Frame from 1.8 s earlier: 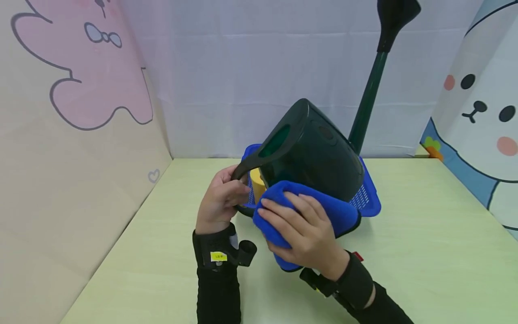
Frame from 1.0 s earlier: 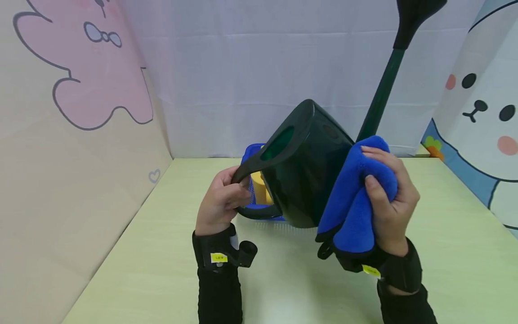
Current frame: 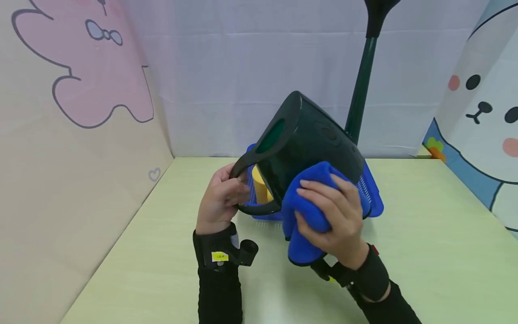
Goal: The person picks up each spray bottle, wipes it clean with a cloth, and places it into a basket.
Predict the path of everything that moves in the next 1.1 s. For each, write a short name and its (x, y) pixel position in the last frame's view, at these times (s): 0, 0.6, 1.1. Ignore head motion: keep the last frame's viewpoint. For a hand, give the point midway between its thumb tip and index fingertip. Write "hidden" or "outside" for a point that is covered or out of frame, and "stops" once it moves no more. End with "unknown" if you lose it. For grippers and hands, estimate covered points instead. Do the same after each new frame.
dark green watering can: (309, 148) (308, 160) (310, 154)
blue cloth: (317, 209) (356, 198) (304, 223)
right hand: (301, 205) (367, 172) (269, 232)

